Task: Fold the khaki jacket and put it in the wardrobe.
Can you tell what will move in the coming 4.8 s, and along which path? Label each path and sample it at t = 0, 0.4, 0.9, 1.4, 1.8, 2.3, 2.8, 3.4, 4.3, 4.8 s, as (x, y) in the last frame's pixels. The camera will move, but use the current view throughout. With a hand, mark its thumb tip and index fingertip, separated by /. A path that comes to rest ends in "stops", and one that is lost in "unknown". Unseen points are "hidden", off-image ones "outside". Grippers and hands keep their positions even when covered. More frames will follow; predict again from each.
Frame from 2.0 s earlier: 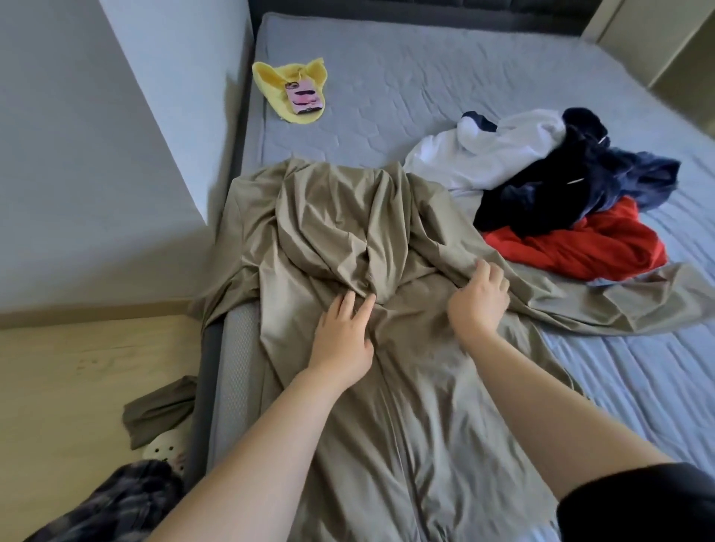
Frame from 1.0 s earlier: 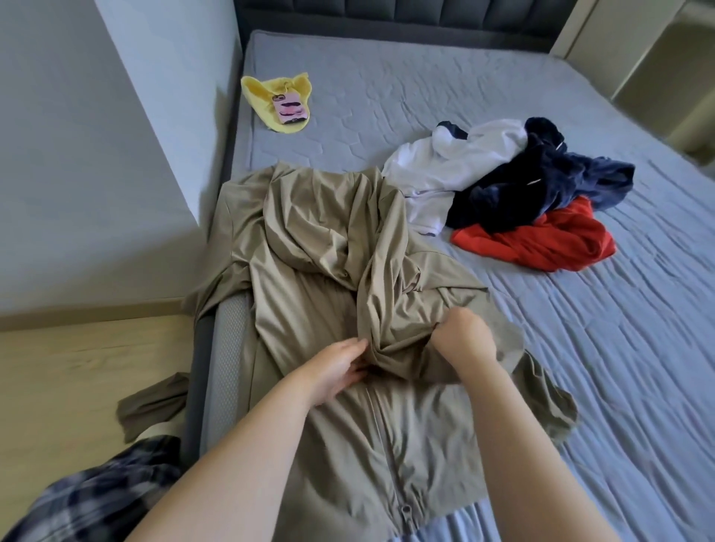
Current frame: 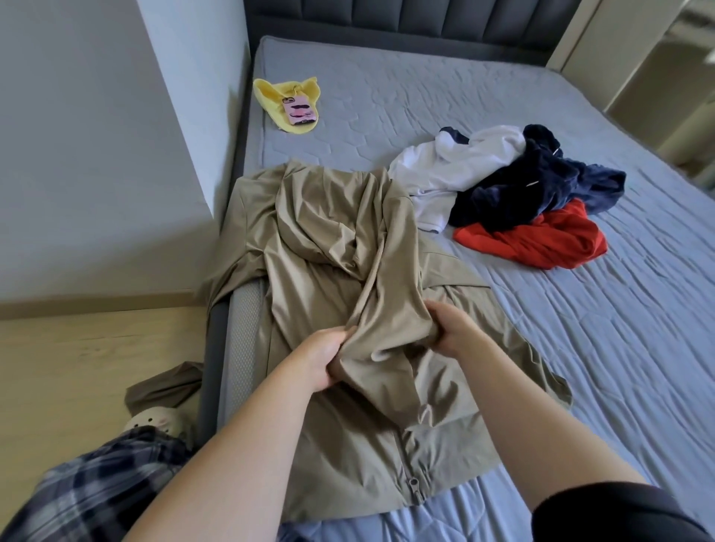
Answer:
left hand: (357, 326)/(369, 331) (328, 323)/(339, 319) (386, 324)/(388, 327) (365, 310)/(382, 313) (358, 314)/(367, 335) (333, 317)/(341, 329) (335, 338)/(349, 350) (288, 356)/(307, 343) (296, 371)/(331, 341) (344, 340)/(335, 361)
right hand: (413, 294)/(402, 299) (414, 262)/(406, 276) (433, 249)/(425, 257) (414, 270)/(404, 282) (407, 301)/(376, 319) (387, 341)/(373, 338) (427, 328)/(415, 314) (371, 396)/(341, 353) (386, 353)/(368, 355) (381, 386)/(367, 371)

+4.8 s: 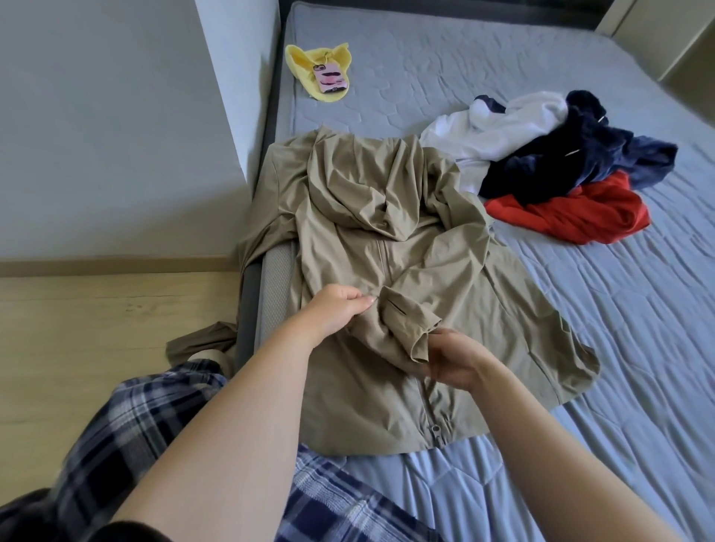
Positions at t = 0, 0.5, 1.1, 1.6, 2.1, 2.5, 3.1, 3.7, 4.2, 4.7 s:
khaki hooded jacket: (397, 277) (398, 277) (395, 278) (385, 281) (388, 271) (381, 262) (370, 260) (387, 285) (402, 289) (400, 290)
left hand: (372, 298)/(364, 317) (373, 318)/(355, 327) (367, 330)/(357, 353) (307, 304)/(316, 312) (239, 276)/(246, 293) (219, 242)/(223, 241) (109, 207)/(118, 195) (380, 315)/(386, 302) (344, 310)/(364, 305) (351, 283)/(348, 276)
right hand: (406, 344)/(393, 329) (441, 323)/(440, 347) (420, 333)/(441, 298) (365, 293)/(381, 260) (306, 247)/(319, 226) (303, 247)/(317, 230) (301, 249)/(316, 233) (419, 188)/(390, 205) (421, 256)/(420, 247) (511, 286)/(495, 263)

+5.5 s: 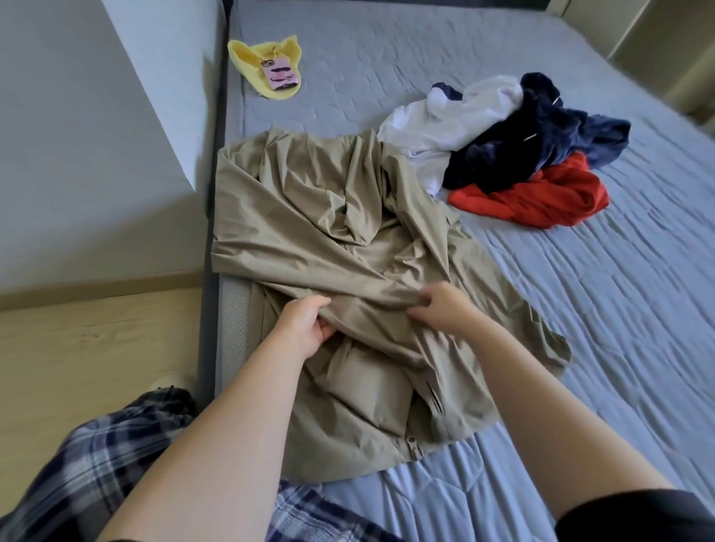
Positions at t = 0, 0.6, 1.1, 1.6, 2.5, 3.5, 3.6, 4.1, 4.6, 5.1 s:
khaki hooded jacket: (363, 291) (358, 290) (360, 290) (359, 290) (368, 294) (366, 291) (364, 292) (352, 289) (360, 279) (355, 276)
left hand: (329, 303)/(335, 295) (373, 347)/(360, 348) (356, 321)/(349, 328) (385, 315)/(392, 318) (341, 278)/(364, 299) (340, 309)/(338, 284) (323, 295)/(317, 272) (266, 272)/(257, 249) (249, 262)/(228, 260) (261, 283)/(253, 273)
right hand: (407, 311)/(420, 316) (453, 325)/(475, 336) (485, 311)/(490, 334) (495, 322)/(503, 337) (435, 288)/(433, 291) (392, 303)/(396, 293) (382, 279)/(387, 266) (388, 228)/(381, 231) (314, 248)/(320, 248) (365, 228)/(364, 241)

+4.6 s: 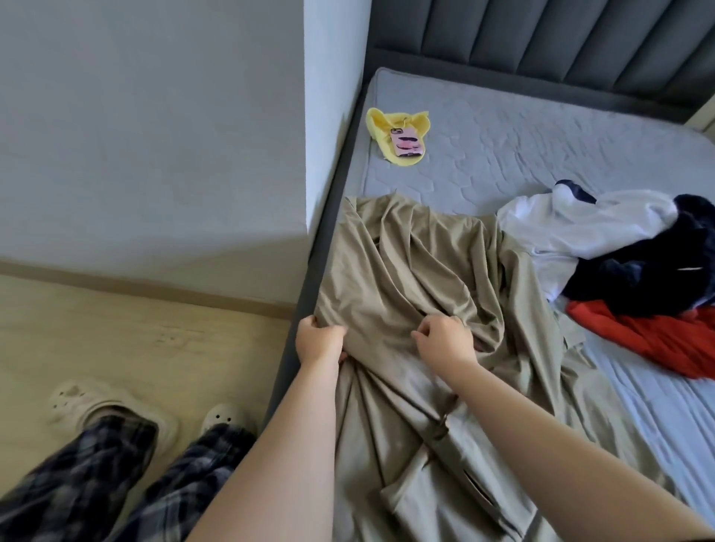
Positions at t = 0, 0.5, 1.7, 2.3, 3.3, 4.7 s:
khaki hooded jacket: (458, 380) (455, 377) (448, 399) (450, 402) (468, 410) (464, 407)
left hand: (344, 325)/(322, 314) (352, 352)/(346, 339) (302, 366)/(298, 371) (360, 356)/(372, 356) (441, 424)/(448, 433) (399, 334)/(393, 301)
right hand: (415, 329)/(420, 330) (475, 324)/(470, 337) (443, 360)/(442, 371) (470, 359)/(473, 369) (579, 447)/(588, 450) (463, 338)/(472, 314)

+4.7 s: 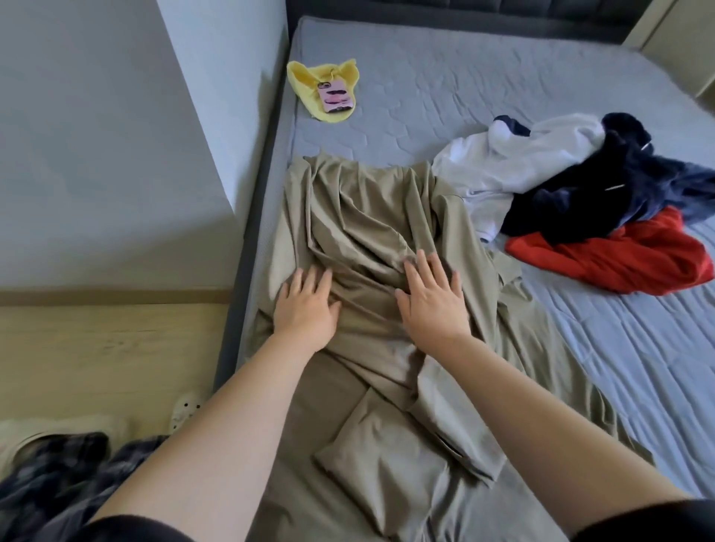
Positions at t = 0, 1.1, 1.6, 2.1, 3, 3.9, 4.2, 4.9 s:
khaki hooded jacket: (408, 358) (386, 321) (409, 351) (414, 380) (407, 372) (399, 364) (402, 372) (417, 371)
left hand: (337, 297)/(328, 264) (330, 254)/(327, 223) (321, 209)/(331, 214) (305, 362)/(305, 354) (383, 320)/(374, 291) (364, 272)/(351, 219) (329, 291)/(321, 266) (318, 362)/(331, 362)
right hand: (399, 291)/(408, 265) (381, 191)/(382, 186) (442, 217)/(423, 217) (483, 341)/(463, 324) (531, 279)/(539, 269) (410, 279)/(381, 229) (450, 285)/(442, 274) (496, 330)/(491, 325)

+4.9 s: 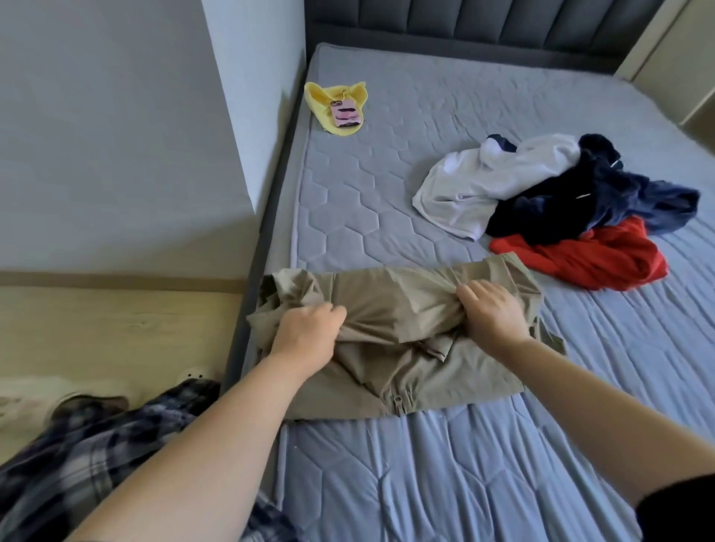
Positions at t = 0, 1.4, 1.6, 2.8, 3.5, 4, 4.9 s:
khaki hooded jacket: (402, 338) (409, 350) (413, 349) (407, 346) (367, 335) (302, 347) (350, 338)
left hand: (320, 327)/(331, 327) (343, 341)/(339, 305) (286, 336)/(268, 312) (304, 331)/(273, 331) (240, 301)/(228, 303) (260, 283)/(263, 278) (342, 346)/(333, 305)
right hand: (470, 306)/(466, 302) (390, 320)/(401, 295) (388, 324)/(401, 299) (388, 323)/(402, 299) (344, 316)/(354, 303) (289, 302)/(259, 315) (392, 298)/(406, 291)

